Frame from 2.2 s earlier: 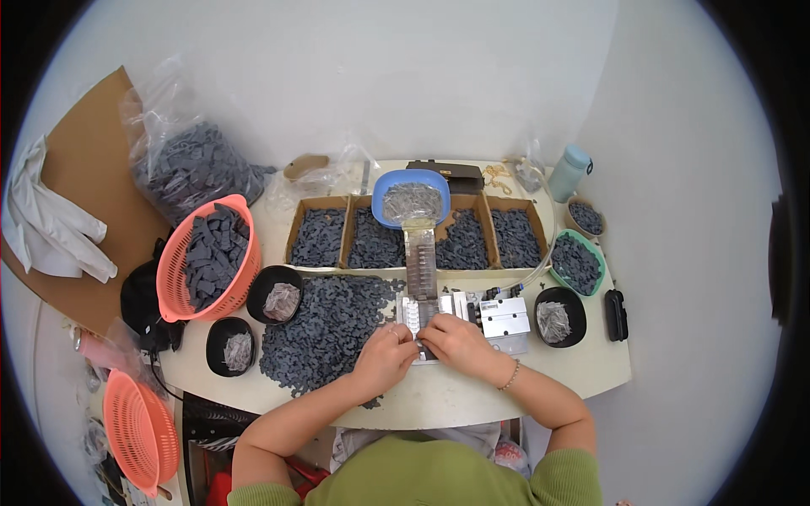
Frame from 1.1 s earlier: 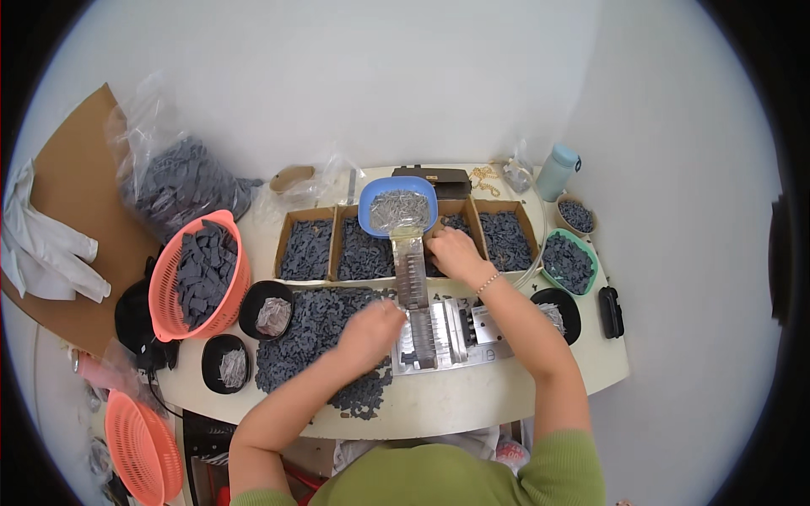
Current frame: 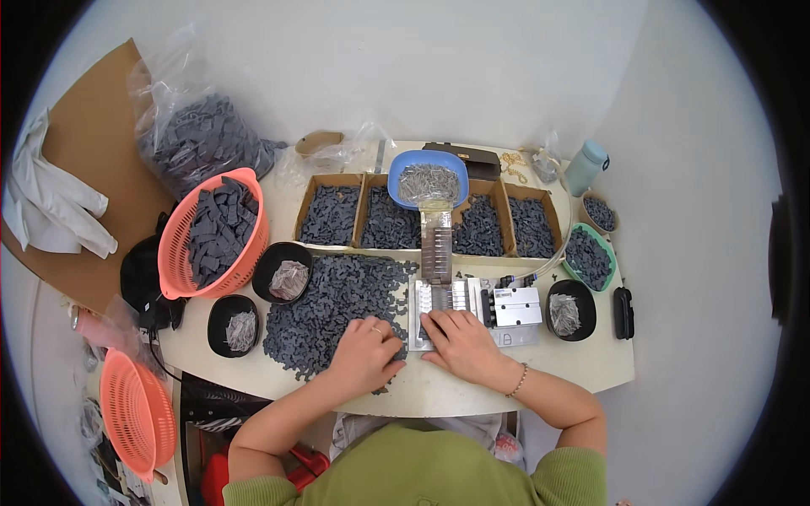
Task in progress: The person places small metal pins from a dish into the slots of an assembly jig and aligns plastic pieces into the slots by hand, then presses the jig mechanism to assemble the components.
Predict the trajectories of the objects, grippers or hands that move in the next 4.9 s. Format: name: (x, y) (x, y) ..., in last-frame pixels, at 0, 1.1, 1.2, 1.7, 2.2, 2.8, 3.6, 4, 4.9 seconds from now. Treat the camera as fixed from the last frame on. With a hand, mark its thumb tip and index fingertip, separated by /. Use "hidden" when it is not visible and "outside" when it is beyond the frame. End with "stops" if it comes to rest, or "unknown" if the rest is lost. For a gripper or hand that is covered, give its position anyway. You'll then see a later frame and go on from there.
left hand: (397, 359)/(399, 349) (417, 311)/(418, 306) (420, 313)/(423, 307) (409, 346)/(418, 335) (390, 288)/(391, 285) (420, 317)/(424, 304) (397, 279)/(403, 273) (420, 308)/(424, 299) (253, 310)/(249, 301)
right hand: (426, 353)/(425, 318) (433, 330)/(432, 323) (434, 328)/(433, 320) (407, 301)/(407, 296) (432, 306)/(434, 301) (551, 272)/(546, 259) (584, 259)/(584, 256) (514, 273)/(503, 261) (435, 302)/(430, 292)

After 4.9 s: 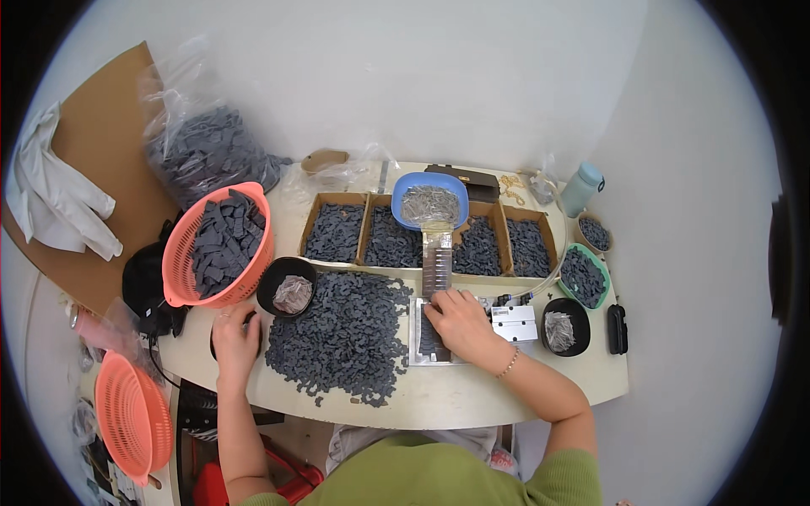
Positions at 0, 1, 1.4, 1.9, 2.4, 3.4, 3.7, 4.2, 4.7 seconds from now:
left hand: (258, 320)/(253, 312) (256, 323)/(256, 318) (426, 349)/(431, 345) (419, 362)/(437, 350) (308, 280)/(305, 270) (361, 310)/(365, 305) (428, 346)/(438, 337) (414, 345)/(429, 329) (432, 348)/(436, 318)
right hand: (437, 319)/(431, 309) (448, 310)/(447, 307) (544, 314)/(544, 307) (563, 319)/(565, 316) (453, 355)/(444, 346) (436, 211)/(440, 209) (446, 204)/(451, 203) (440, 316)/(442, 310) (459, 332)/(447, 315)

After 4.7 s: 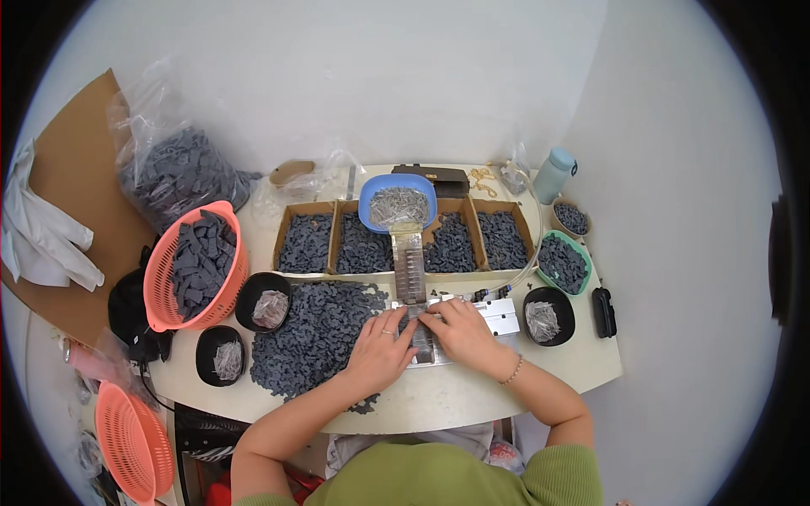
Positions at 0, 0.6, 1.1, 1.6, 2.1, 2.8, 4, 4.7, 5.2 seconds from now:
hinged metal jig lid: (409, 264) (409, 264) (409, 264) (409, 264) (409, 264) (409, 264) (409, 268) (416, 329) (412, 277)
left hand: (413, 350)/(413, 320) (423, 367)/(416, 332) (433, 372)/(413, 334) (438, 376)/(411, 337) (419, 364)/(409, 334) (420, 363)/(415, 330) (425, 363)/(412, 329) (368, 359)/(365, 336) (399, 364)/(403, 345)
right hand: (439, 331)/(424, 316) (438, 336)/(423, 318) (438, 339)/(422, 320) (446, 337)/(427, 322) (442, 339)/(424, 325) (447, 319)/(428, 311) (420, 249)/(426, 215) (421, 390)/(408, 372) (425, 277)/(428, 247)

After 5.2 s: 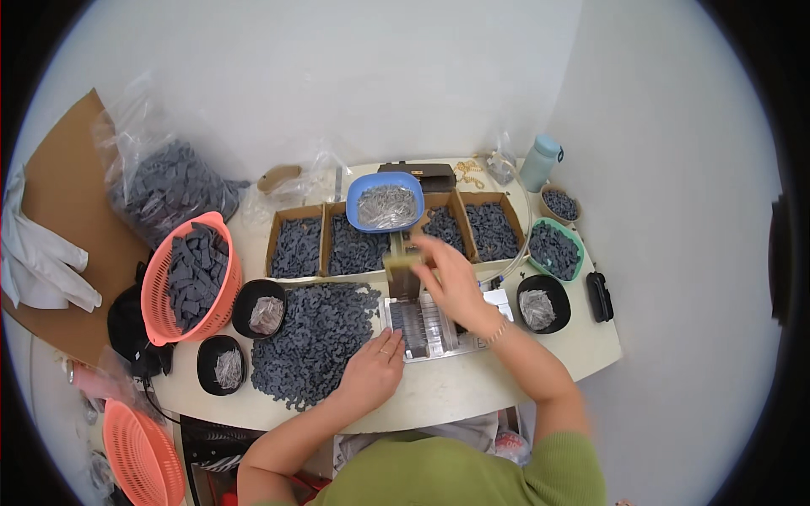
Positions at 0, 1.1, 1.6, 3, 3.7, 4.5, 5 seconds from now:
left hand: (397, 362)/(400, 343) (295, 249)/(293, 245) (305, 250)/(303, 247) (345, 252)/(343, 254) (404, 352)/(402, 341) (319, 381)/(306, 359) (371, 405)/(337, 347)
right hand: (416, 274)/(416, 243) (492, 233)/(490, 231) (460, 274)/(456, 269) (429, 326)/(414, 322) (425, 267)/(421, 260) (409, 355)/(400, 342) (380, 320)/(377, 314)

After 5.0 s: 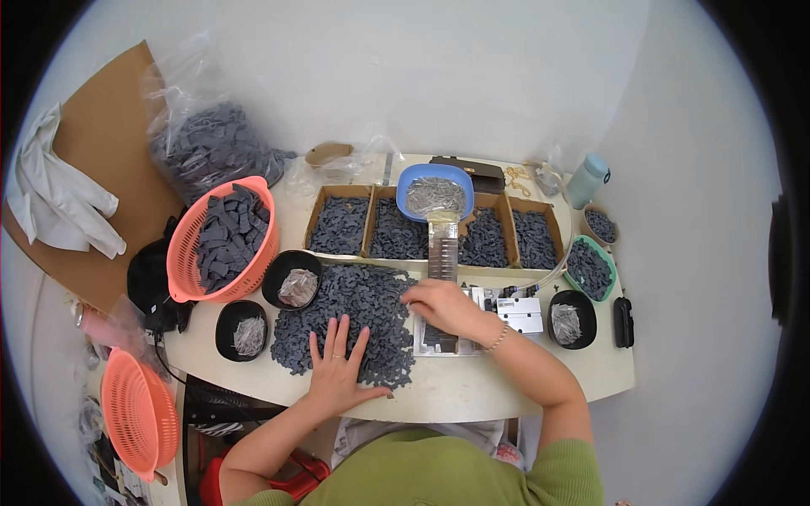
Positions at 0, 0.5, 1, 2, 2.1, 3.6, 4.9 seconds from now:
left hand: (387, 393)/(364, 329) (394, 339)/(389, 290) (370, 305)/(374, 284) (396, 324)/(399, 317) (394, 323)/(398, 316) (398, 311)/(402, 306) (425, 317)/(427, 305)
right hand: (412, 309)/(410, 303) (449, 335)/(434, 322) (403, 334)/(398, 329) (413, 321)/(415, 311) (411, 320)/(412, 310) (440, 299)/(440, 292) (565, 264)/(568, 255)

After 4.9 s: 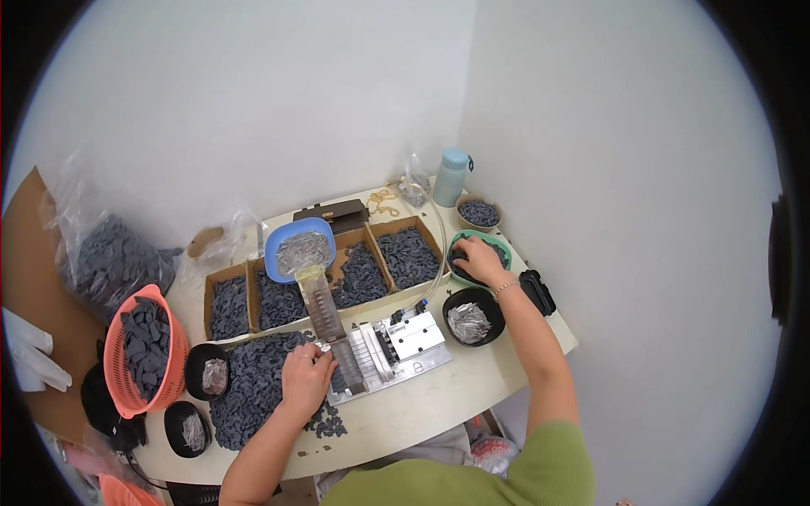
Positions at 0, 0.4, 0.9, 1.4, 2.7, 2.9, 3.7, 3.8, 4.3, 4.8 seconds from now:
left hand: (333, 366)/(330, 355) (270, 389)/(263, 374) (198, 423)/(193, 419) (178, 428)/(173, 425) (306, 393)/(313, 377) (274, 380)/(275, 365) (215, 373)/(212, 367) (218, 375)/(214, 372) (209, 378)/(206, 374) (349, 378)/(346, 373)
right hand: (456, 262)/(456, 253) (462, 260)/(458, 257) (342, 352)/(341, 348) (415, 316)/(405, 307) (423, 331)/(419, 323) (365, 377)/(364, 376) (357, 401)/(356, 373) (344, 345)/(339, 330) (315, 252)/(313, 250) (315, 243)/(317, 243)

